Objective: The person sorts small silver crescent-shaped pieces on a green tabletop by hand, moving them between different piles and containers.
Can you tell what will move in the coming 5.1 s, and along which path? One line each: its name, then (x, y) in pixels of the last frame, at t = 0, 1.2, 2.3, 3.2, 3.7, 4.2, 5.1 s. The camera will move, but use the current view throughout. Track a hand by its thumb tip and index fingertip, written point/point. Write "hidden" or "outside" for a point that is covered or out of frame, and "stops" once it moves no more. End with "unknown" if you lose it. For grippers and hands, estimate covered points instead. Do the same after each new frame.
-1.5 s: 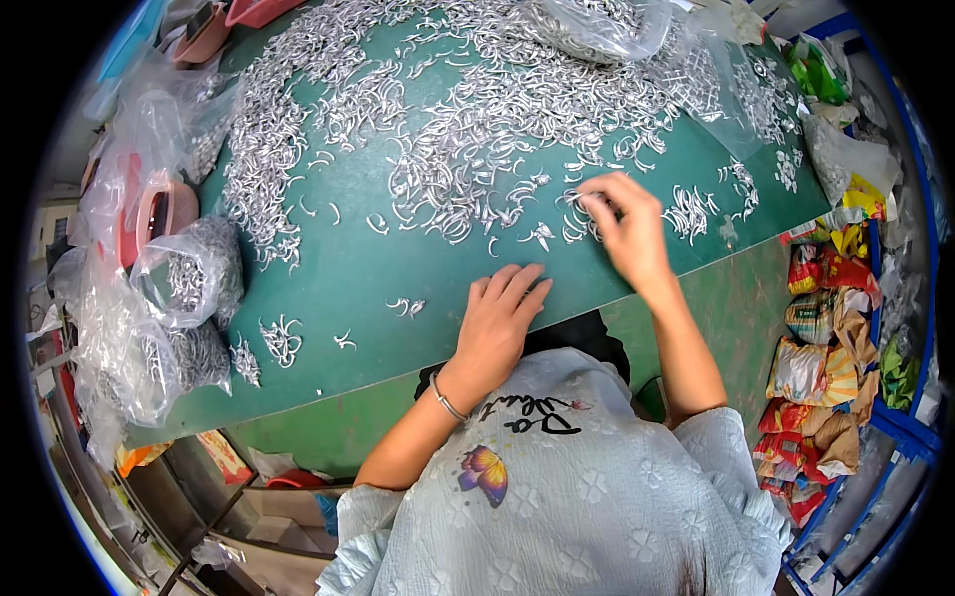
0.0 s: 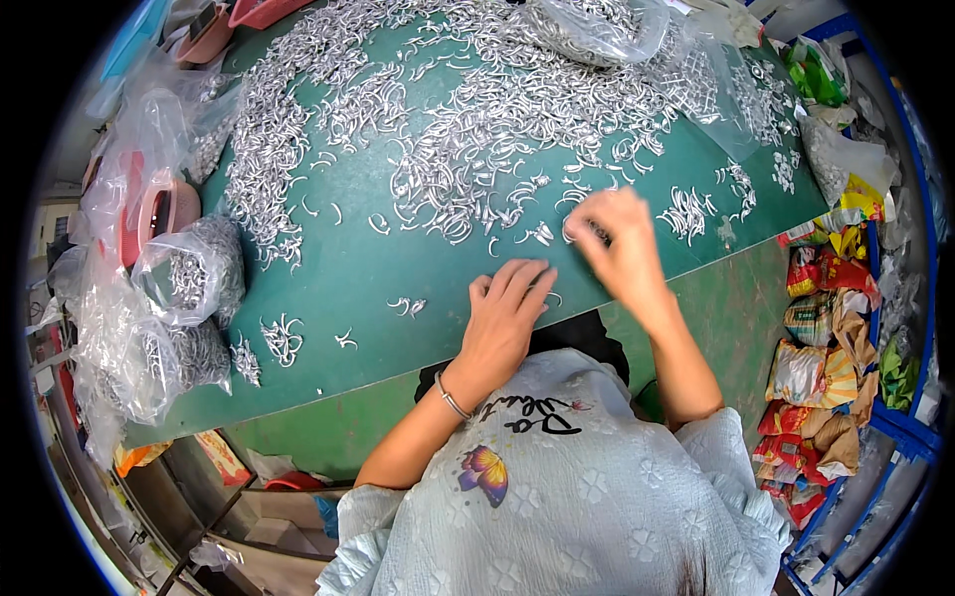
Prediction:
bunch of silver crescent pieces: (555, 298) (537, 302) hidden (529, 305) (522, 297) stops
left hand: (539, 305)/(552, 274) (533, 303)/(544, 271) (522, 313)/(548, 284) (525, 314)/(536, 288) (527, 307)/(531, 284) stops
right hand: (571, 230)/(576, 221) (557, 252)/(561, 252) (575, 252)/(588, 195) (621, 202)/(628, 171) (579, 190)/(578, 173) (607, 181)/(611, 169) (620, 171)/(624, 157)

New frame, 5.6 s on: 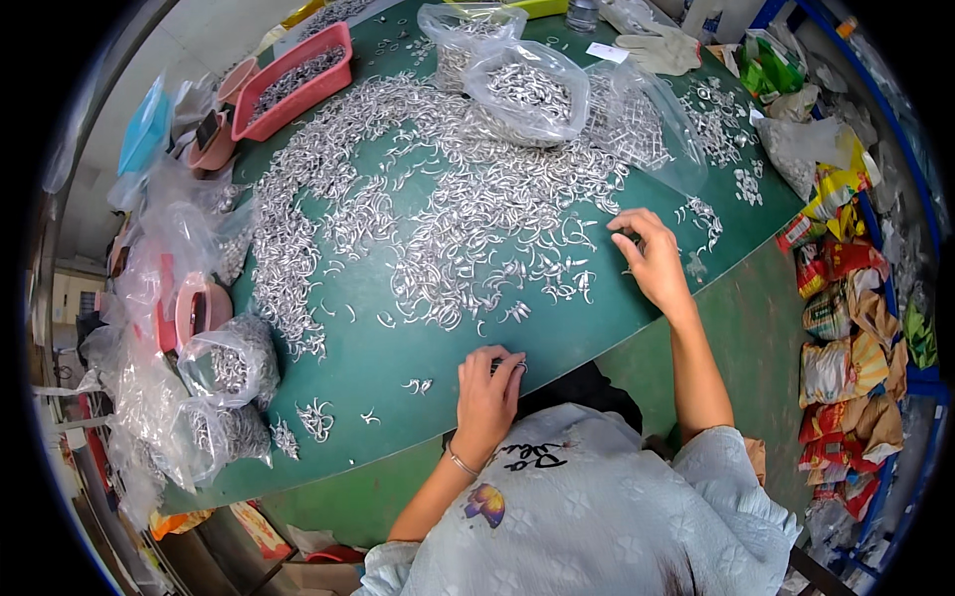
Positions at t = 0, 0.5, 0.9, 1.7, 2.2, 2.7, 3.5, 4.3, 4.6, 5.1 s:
bunch of silver crescent pieces: (513, 367) (515, 365) (527, 356) (532, 351) (536, 349) (526, 356) (550, 339) (542, 340) (535, 346) (523, 356)
left hand: (519, 371)/(521, 354) (519, 372)/(520, 354) (530, 368)/(529, 341) (533, 369)/(540, 348) (532, 370)/(547, 346) (528, 366)/(526, 339) (539, 364)/(553, 340) (537, 363)/(551, 339) (537, 360)/(549, 334) (511, 376)/(521, 360)
right hand: (617, 237)/(613, 226) (577, 243)/(581, 238) (541, 340)/(541, 336) (584, 252)/(585, 249) (573, 245)/(577, 239) (571, 248)/(576, 245) (576, 241)/(576, 234) (572, 281)/(574, 279) (558, 282)/(561, 278) (537, 342)/(538, 337)

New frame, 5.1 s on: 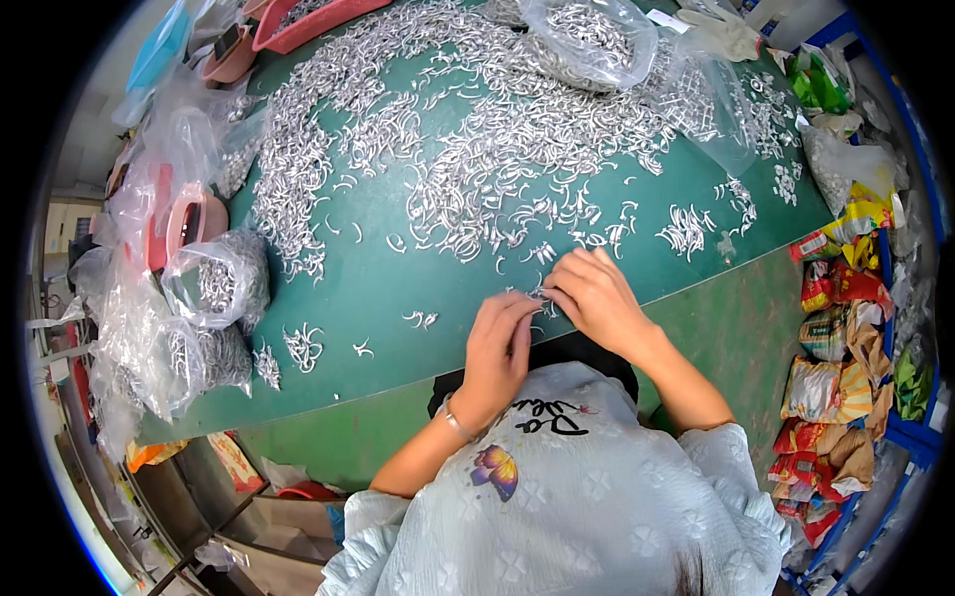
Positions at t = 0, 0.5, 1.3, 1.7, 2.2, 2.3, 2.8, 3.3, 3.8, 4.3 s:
bunch of silver crescent pieces: (540, 302) (516, 316) (531, 358) (308, 374) (301, 349) stops
left hand: (524, 323)/(537, 307) (508, 332)/(550, 337) (523, 336)/(553, 335) (283, 348)/(303, 353) (304, 337)/(300, 333) (327, 366)/(315, 366) (359, 436)/(363, 435) (414, 329)/(414, 309) (440, 336)/(411, 301) (437, 335)/(424, 311)
right hand: (554, 291)/(557, 286) (529, 327)/(514, 292) (534, 383)/(525, 383) (553, 334)/(545, 332) (539, 345)/(530, 344) (540, 343)/(531, 341) (544, 325)/(536, 321) (451, 257)/(432, 228) (524, 206)/(523, 166) (505, 223)/(498, 177)

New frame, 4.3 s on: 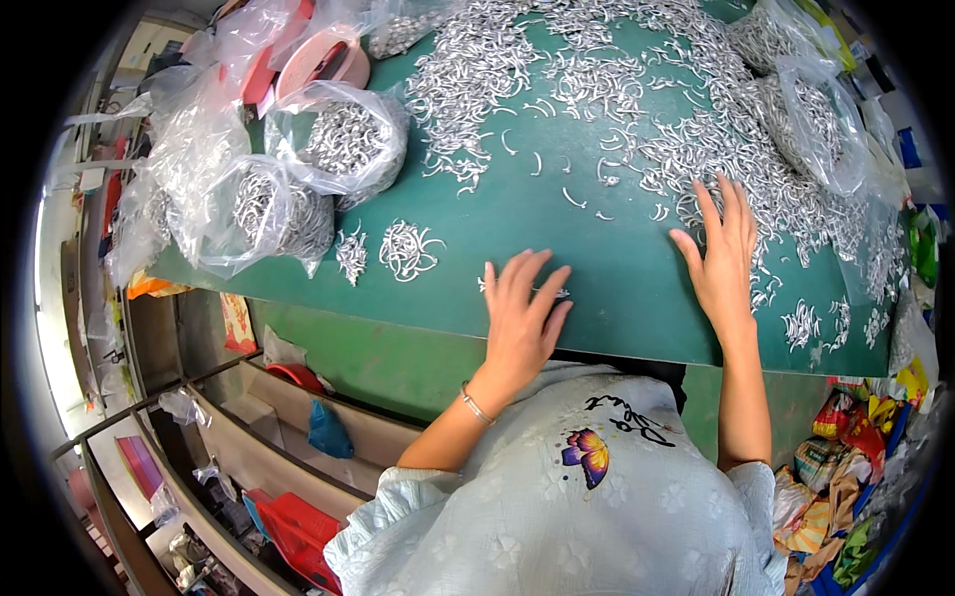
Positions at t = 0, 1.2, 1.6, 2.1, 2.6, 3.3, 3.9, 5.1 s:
small cluster of silver pieces: (558, 292) (467, 272) stops
small bunch of silver crescent pieces: hidden hidden (641, 251) (638, 272) (637, 310) (639, 319) hidden hidden
left hand: (559, 303)/(563, 275) (568, 241)/(575, 199) (589, 257)/(600, 225) (610, 244)/(608, 236) (629, 318)/(636, 304) (631, 328)/(646, 311) (629, 332)/(643, 318) (601, 323)/(617, 309)
right hand: (673, 233)/(690, 190) (734, 206)/(731, 187) (675, 223)/(683, 195) (640, 298)/(646, 290) (661, 252)/(674, 246) (670, 279)/(676, 277) (673, 264)/(681, 245) (662, 258)/(671, 253)

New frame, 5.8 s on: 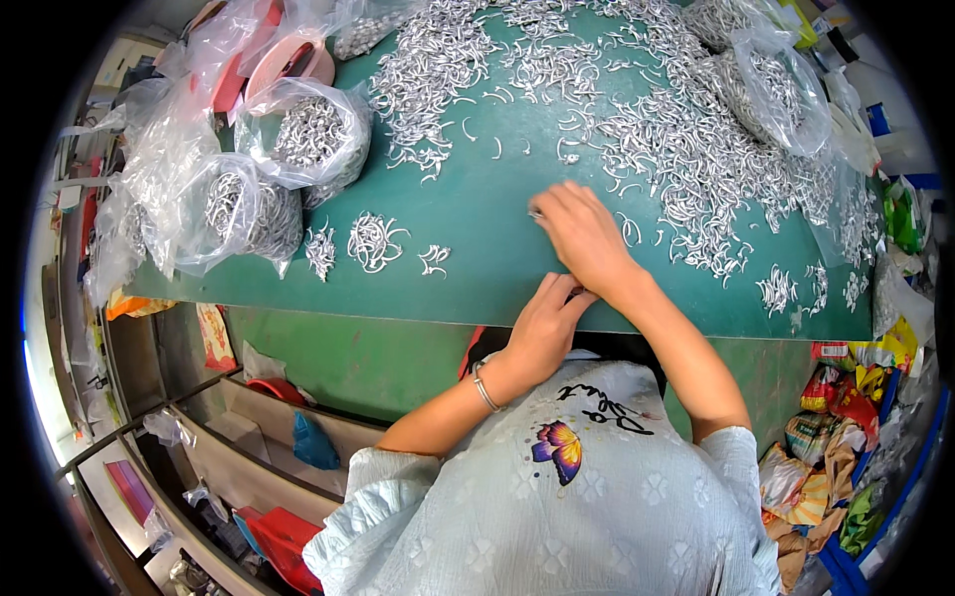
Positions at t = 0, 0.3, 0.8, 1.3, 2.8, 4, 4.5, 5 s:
small bunch of silver crescent pieces: hidden (579, 292) (540, 254) (530, 257) (783, 290) stops
handful of silver crescent pieces: hidden hidden hidden hidden hidden (682, 234) (665, 194) (646, 240)
left hand: (571, 312)/(594, 289) (575, 308)/(590, 295) (537, 270)/(547, 254) (523, 266)/(528, 246) (773, 292)/(786, 283) (580, 268)/(586, 237) (604, 246)/(615, 211) (576, 202)/(582, 183)
right hand: (542, 219)/(539, 206) (539, 222)/(548, 211) (593, 258)/(602, 244) (589, 275)/(593, 261) (794, 309)/(803, 300) (643, 253)/(678, 220) (690, 189)/(676, 172) (657, 239)/(664, 218)

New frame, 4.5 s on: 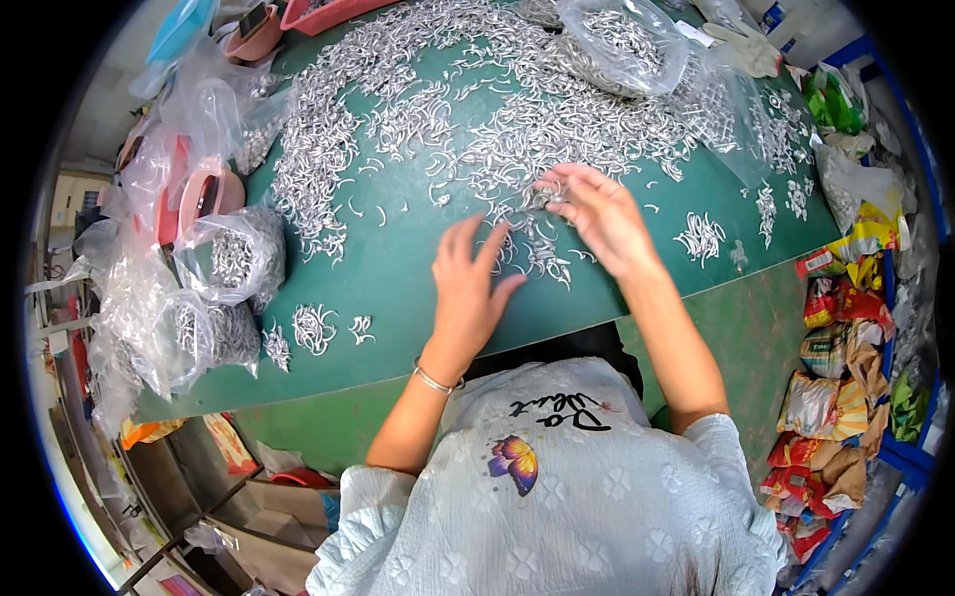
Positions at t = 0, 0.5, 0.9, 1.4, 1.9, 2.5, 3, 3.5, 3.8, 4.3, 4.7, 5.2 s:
handful of silver crescent pieces: (546, 194) (545, 244) hidden hidden hidden hidden hidden hidden hidden hidden hidden hidden
few long silver crescent pieces: (476, 271) (476, 271) (476, 271) (476, 271) (475, 297) (480, 313) (484, 312) (486, 314) (470, 305) (443, 301) (437, 297) (448, 306)
left hand: (506, 265)/(502, 230) (468, 235)/(466, 216) (463, 278)/(461, 250) (473, 297)/(469, 270) (473, 307)/(467, 296) (476, 325)/(470, 308) (480, 328)/(485, 309) (486, 328)/(488, 307) (470, 324)/(472, 308) (444, 316)/(445, 303) (437, 311)/(438, 297) (449, 322)/(449, 303)
right hand: (568, 179)/(551, 168) (557, 238)/(555, 216) (538, 251)/(537, 235) (519, 268)/(510, 257) (532, 265)/(534, 261) (489, 291)/(492, 282) (514, 238)/(501, 225) (479, 245)/(478, 235) (486, 263)/(485, 253) (478, 275)/(470, 266) (484, 197)/(485, 182) (458, 279)/(456, 270)

